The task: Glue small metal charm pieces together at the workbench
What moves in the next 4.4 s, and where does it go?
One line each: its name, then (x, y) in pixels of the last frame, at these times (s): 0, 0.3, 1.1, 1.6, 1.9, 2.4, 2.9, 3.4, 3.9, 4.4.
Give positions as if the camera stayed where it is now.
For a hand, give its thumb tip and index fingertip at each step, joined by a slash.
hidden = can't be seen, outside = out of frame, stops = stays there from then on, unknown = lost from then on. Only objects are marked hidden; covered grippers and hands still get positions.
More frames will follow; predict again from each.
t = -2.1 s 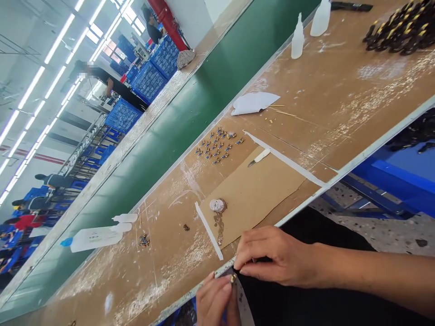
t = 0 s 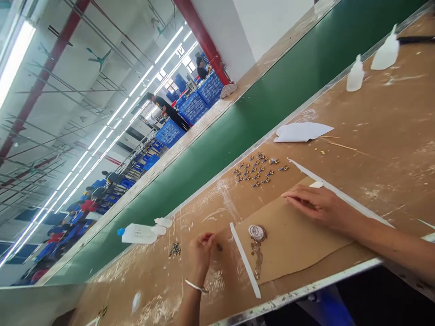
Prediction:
small gold and dark metal charm: hidden hidden hidden hidden hidden hidden hidden hidden (221, 263) (241, 243)
tiny dark metal ring: hidden hidden (218, 248) (228, 264) stops
left hand: (214, 233)/(215, 235) (215, 250)/(219, 249) (217, 251)/(221, 252) (225, 267)/(230, 270) (222, 271)/(226, 270) (177, 268)/(179, 266) (176, 258)/(173, 257) (181, 274)/(178, 274) (222, 272)/(217, 265) (243, 250)/(234, 245)

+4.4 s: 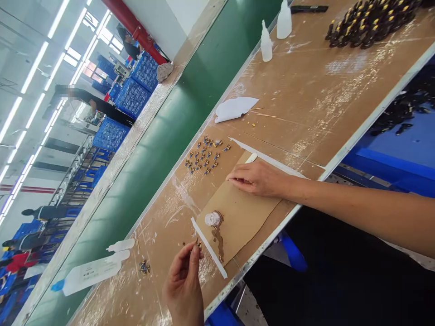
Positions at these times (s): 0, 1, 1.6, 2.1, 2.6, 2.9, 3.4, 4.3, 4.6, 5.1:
small blade with white taped handle: (251, 158) (251, 158) (251, 158) (249, 166) (251, 171) (253, 235) outside outside outside outside
small gold and dark metal charm: (198, 243) (187, 242) (211, 289) (215, 289) (230, 299) (239, 305) outside outside outside outside
left hand: (198, 250)/(193, 246) (186, 250)/(185, 248) (214, 300)/(207, 295) (218, 304)/(212, 293) unknown
right hand: (234, 181)/(230, 184) (234, 180)/(231, 184) (237, 184)/(232, 185) (253, 167)/(251, 169) (256, 169)/(253, 170) (257, 237)/(256, 240) outside outside outside outside

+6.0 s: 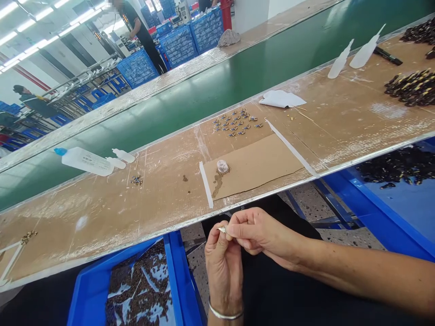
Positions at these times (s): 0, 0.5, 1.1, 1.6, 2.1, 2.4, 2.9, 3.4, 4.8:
small blade with white taped handle: (224, 230) (235, 207) (223, 225) (224, 228) (225, 228) (230, 206) (224, 222) (224, 225) (227, 207)
small gold and dark metal charm: (221, 228) (209, 223) (216, 227) (218, 231) (218, 231) (212, 223) (216, 224) (218, 228) (209, 224)
left hand: (225, 230)/(222, 228) (212, 226)/(212, 227) (218, 229)/(215, 227) (221, 231)/(217, 229) (222, 232)/(217, 230) (214, 227)/(214, 226) (218, 226)/(217, 225) (222, 229)/(217, 228) (99, 233)/(123, 232)
right hand: (227, 233)/(241, 240) (237, 200)/(242, 214) (225, 225)/(235, 238) (227, 232)/(234, 240) (228, 230)/(239, 236) (232, 209)/(243, 220) (227, 223)/(232, 234) (227, 227)/(233, 237) (229, 210)/(227, 221)

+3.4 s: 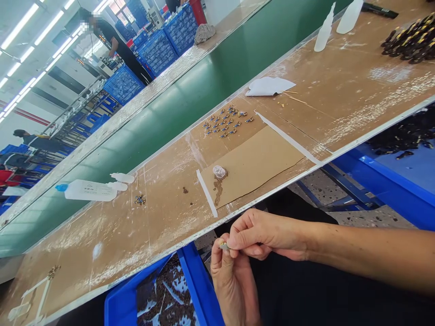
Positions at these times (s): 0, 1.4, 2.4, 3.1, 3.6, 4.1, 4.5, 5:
small blade with white taped handle: (226, 245) (227, 223) (225, 227) (262, 144) (265, 137) (267, 132) stops
small gold and dark metal charm: (223, 244) (215, 239) (204, 248) (205, 227) (206, 198) (211, 168) (213, 166) (214, 165)
left hand: (227, 246)/(222, 243) (102, 275)/(125, 269) (79, 286)/(59, 288) unknown
right hand: (230, 247)/(238, 257) (230, 226)/(230, 238) (225, 227)/(236, 241) (250, 149)/(248, 151) (241, 122)/(237, 124) (235, 118)/(230, 122) stops

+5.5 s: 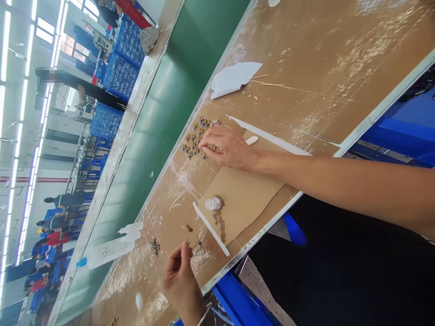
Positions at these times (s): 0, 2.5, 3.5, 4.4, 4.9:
small gold and dark metal charm: (188, 244) (202, 266) (243, 298) (188, 177) hidden
left hand: (187, 244)/(186, 248) (192, 288)/(187, 281) (239, 309)/(246, 313) (188, 177)/(186, 180) (182, 171)/(183, 172)
right hand: (205, 146)/(203, 150) (209, 166)/(197, 169) (252, 298)/(244, 296) (224, 157)/(216, 160) (224, 159)/(216, 162)

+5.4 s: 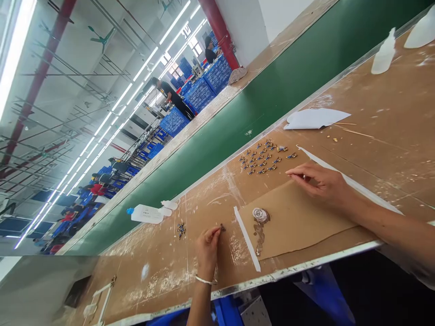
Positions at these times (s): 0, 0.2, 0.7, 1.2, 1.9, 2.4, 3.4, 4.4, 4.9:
small gold and dark metal charm: hidden hidden hidden hidden hidden hidden hidden (182, 232) (193, 250)
left hand: (219, 231)/(222, 230) (219, 227)/(221, 227) (220, 226)/(222, 229) (225, 255)/(232, 244) (224, 261)/(229, 247) (228, 264)/(233, 249) (226, 261)/(232, 244) (181, 233)/(180, 235) (192, 250)/(192, 251)

